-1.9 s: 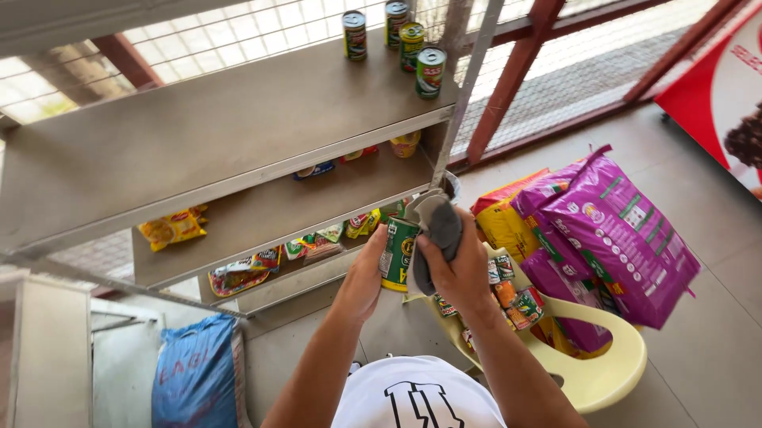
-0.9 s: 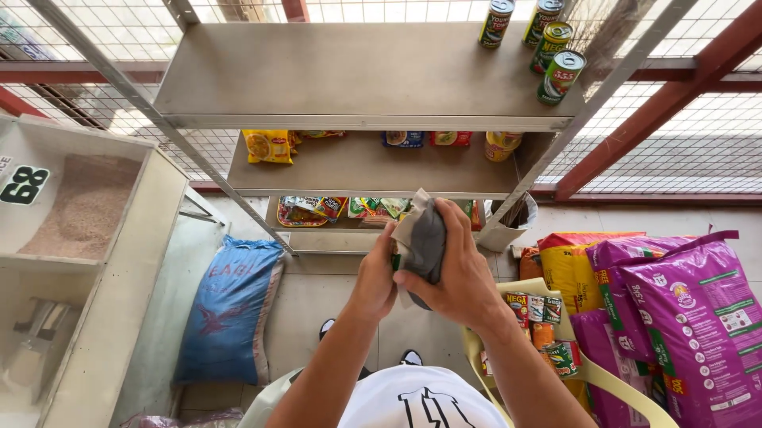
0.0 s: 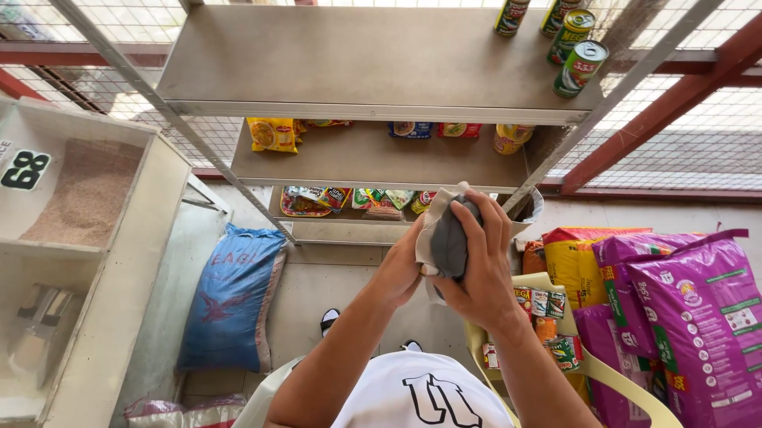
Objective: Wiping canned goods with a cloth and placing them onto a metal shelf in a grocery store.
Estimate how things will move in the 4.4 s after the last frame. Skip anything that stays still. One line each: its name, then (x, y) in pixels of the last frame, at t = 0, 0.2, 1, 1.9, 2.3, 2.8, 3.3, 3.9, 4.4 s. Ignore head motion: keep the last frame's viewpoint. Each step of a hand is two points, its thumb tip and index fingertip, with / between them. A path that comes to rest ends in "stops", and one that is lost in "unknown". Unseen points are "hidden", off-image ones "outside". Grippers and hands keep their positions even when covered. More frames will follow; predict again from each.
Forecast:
green and yellow sardine can: (448, 253) (456, 257) (471, 262) (427, 243) (421, 245) (419, 259) (415, 256) (447, 264) (472, 276)
grey wiping cloth: (446, 238) (494, 228) (523, 231) (463, 228) (452, 243) (452, 261) (439, 270) (484, 276) (502, 279)
left hand: (429, 221)/(452, 211) (442, 223)/(469, 220) (458, 233)/(481, 232) (432, 213)/(452, 226) (431, 222)/(444, 234) (426, 228)/(446, 247) (426, 222)/(446, 250) (457, 229)/(480, 258) (496, 247)/(519, 263)
right hand: (435, 256)/(462, 204) (488, 225)/(500, 201) (515, 230)/(533, 209) (445, 227)/(488, 201) (430, 233)/(474, 218) (429, 252)/(479, 241) (412, 270)/(465, 238) (458, 273)/(512, 253) (484, 282)/(562, 261)

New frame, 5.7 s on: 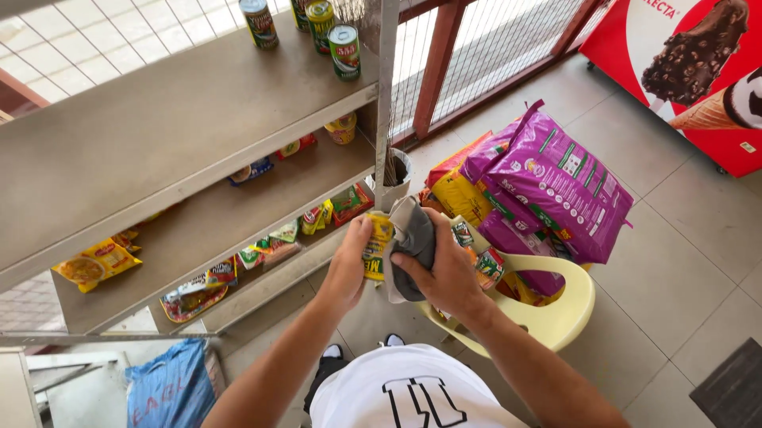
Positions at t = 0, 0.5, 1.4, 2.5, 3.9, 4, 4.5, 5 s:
green and yellow sardine can: (379, 247) (350, 260) (266, 259) (229, 289) (391, 246) (388, 254) (383, 256) (403, 259)
grey wiping cloth: (410, 247) (376, 259) (287, 255) (229, 298) (421, 228) (416, 239) (407, 244) (428, 242)
left hand: (367, 222)/(384, 215) (342, 227)/(362, 223) (248, 231)/(279, 221) (216, 259)/(246, 250) (379, 226)/(393, 216) (379, 234)/(394, 222) (361, 238)/(387, 223) (390, 235)/(404, 221)
right hand: (393, 263)/(420, 208) (372, 295)/(361, 227) (270, 268)/(294, 220) (207, 337)/(239, 242) (406, 234)/(432, 188) (402, 250)/(424, 189) (398, 272)/(408, 196) (414, 261)/(433, 197)

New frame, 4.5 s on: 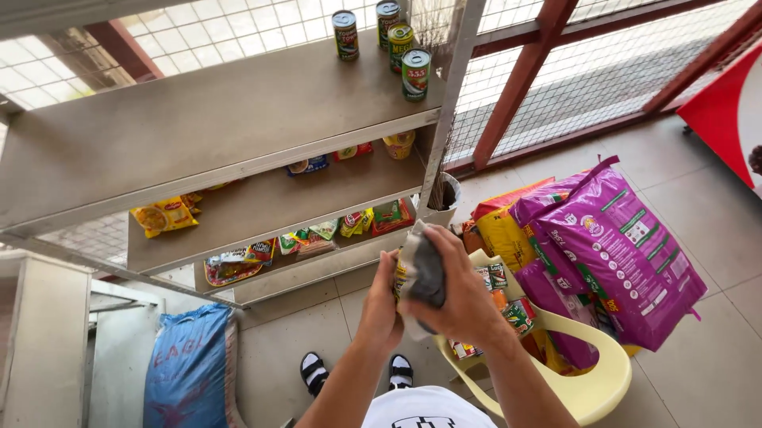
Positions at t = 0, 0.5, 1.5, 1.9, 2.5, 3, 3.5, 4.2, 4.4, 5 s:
green and yellow sardine can: (400, 279) (417, 287) (367, 291) (367, 289) (382, 289) (380, 295) (397, 302) (369, 293) (356, 287) (318, 269)
grey wiping cloth: (423, 273) (442, 278) (384, 289) (384, 292) (413, 274) (401, 297) (444, 258) (404, 293) (382, 308) (333, 294)
left hand: (383, 257)/(412, 249) (410, 261)/(428, 251) (356, 260)/(392, 255) (353, 259)/(390, 254) (362, 262)/(396, 260) (363, 262)/(398, 260) (412, 314)/(402, 268) (386, 309)/(379, 253) (390, 319)/(379, 260) (329, 298)/(331, 241)
right hand: (408, 298)/(435, 229) (425, 292)/(456, 236) (371, 330)/(394, 246) (376, 324)/(388, 247) (399, 280)/(415, 238) (386, 302)/(403, 251) (445, 254)/(457, 232) (394, 319)/(398, 278) (374, 341)/(375, 294) (306, 316)/(331, 278)

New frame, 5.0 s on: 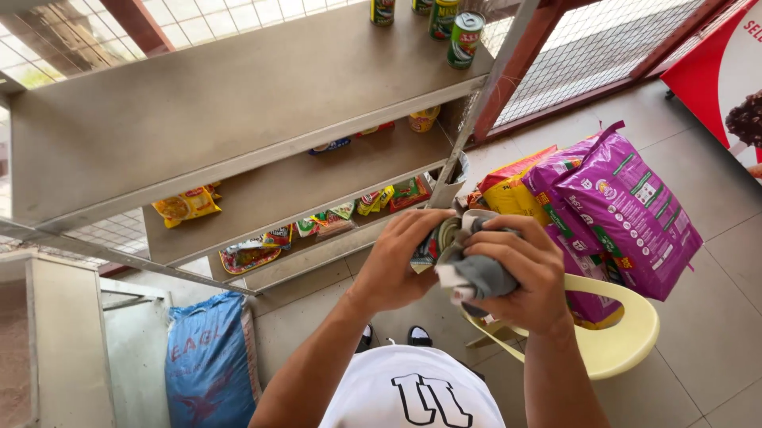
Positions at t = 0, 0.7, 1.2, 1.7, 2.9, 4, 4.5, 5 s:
green and yellow sardine can: (433, 243) (353, 244) (350, 239) (358, 231) (347, 241) (356, 244) (352, 245) (343, 253)
grey wiping cloth: (475, 264) (366, 274) (356, 283) (379, 260) (354, 279) (378, 276) (375, 268) (363, 267)
left hand: (444, 271)/(451, 211) (367, 272)/(376, 213) (359, 268)/(365, 211) (364, 261)/(374, 202) (368, 263)/(373, 211) (358, 271)/(372, 215) (363, 275)/(372, 215) (365, 279)/(375, 220)
right hand: (447, 289)/(469, 248) (351, 291)/(366, 253) (341, 300)/(358, 261) (371, 273)/(382, 235) (339, 293)/(352, 250) (355, 292)/(373, 258) (355, 284)/(367, 256) (350, 281)/(353, 253)

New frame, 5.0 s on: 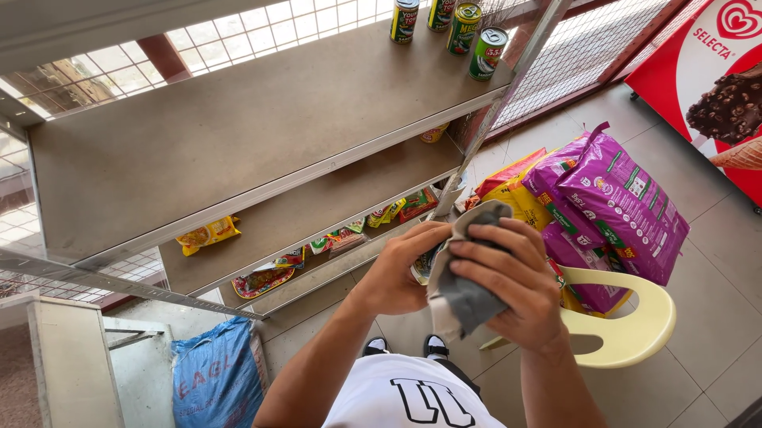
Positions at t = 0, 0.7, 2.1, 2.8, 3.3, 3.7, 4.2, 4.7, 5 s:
green and yellow sardine can: (425, 264) (433, 258) (437, 267) (442, 259) (451, 254) (459, 249) (469, 243) (506, 247) (527, 249)
grey wiping cloth: (467, 276) (483, 269) (486, 277) (491, 267) (469, 258) (473, 247) (527, 243) (563, 241) (583, 244)
left hand: (448, 289)/(461, 228) (448, 288)/(460, 225) (454, 289)/(472, 234) (452, 286)/(469, 226) (453, 282)/(464, 223) (452, 270)/(460, 209) (494, 263)/(502, 202) (528, 262)/(527, 205) (540, 265)/(538, 212)
right hand: (452, 292)/(457, 263) (461, 285)/(470, 256) (462, 309)/(474, 256) (464, 281)/(484, 249) (447, 266)/(469, 242) (452, 267)/(469, 239) (510, 261)/(517, 227) (550, 261)/(554, 229) (570, 262)/(571, 233)

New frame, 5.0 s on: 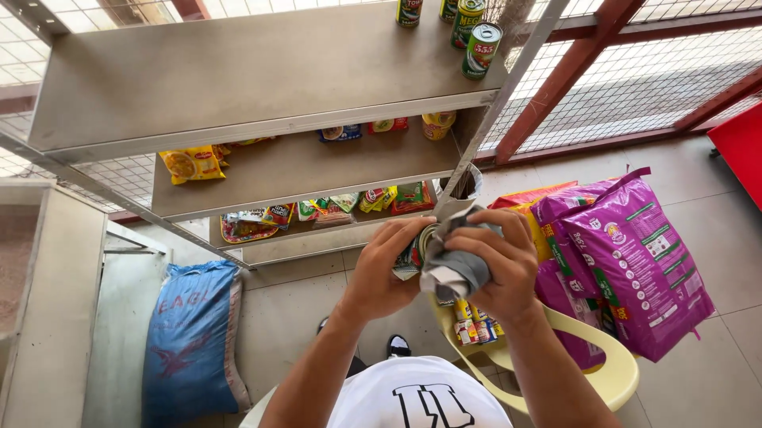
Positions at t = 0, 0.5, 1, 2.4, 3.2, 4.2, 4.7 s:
green and yellow sardine can: (414, 252) (433, 258) (438, 235) (433, 252) (429, 260) (441, 247) (430, 250)
grey wiping cloth: (455, 257) (476, 257) (524, 265) (476, 298) (477, 300) (533, 290) (486, 309)
left hand: (428, 272)/(430, 217) (451, 276)/(457, 219) (450, 250)/(434, 200) (409, 217)/(429, 228) (411, 230)/(433, 241) (404, 225)/(428, 230) (399, 220)/(421, 229)
right hand: (434, 271)/(448, 244) (454, 276)/(469, 241) (543, 287)/(512, 236) (456, 309)/(463, 283) (456, 323)/(463, 286) (564, 291)/(514, 259) (474, 335)/(470, 283)

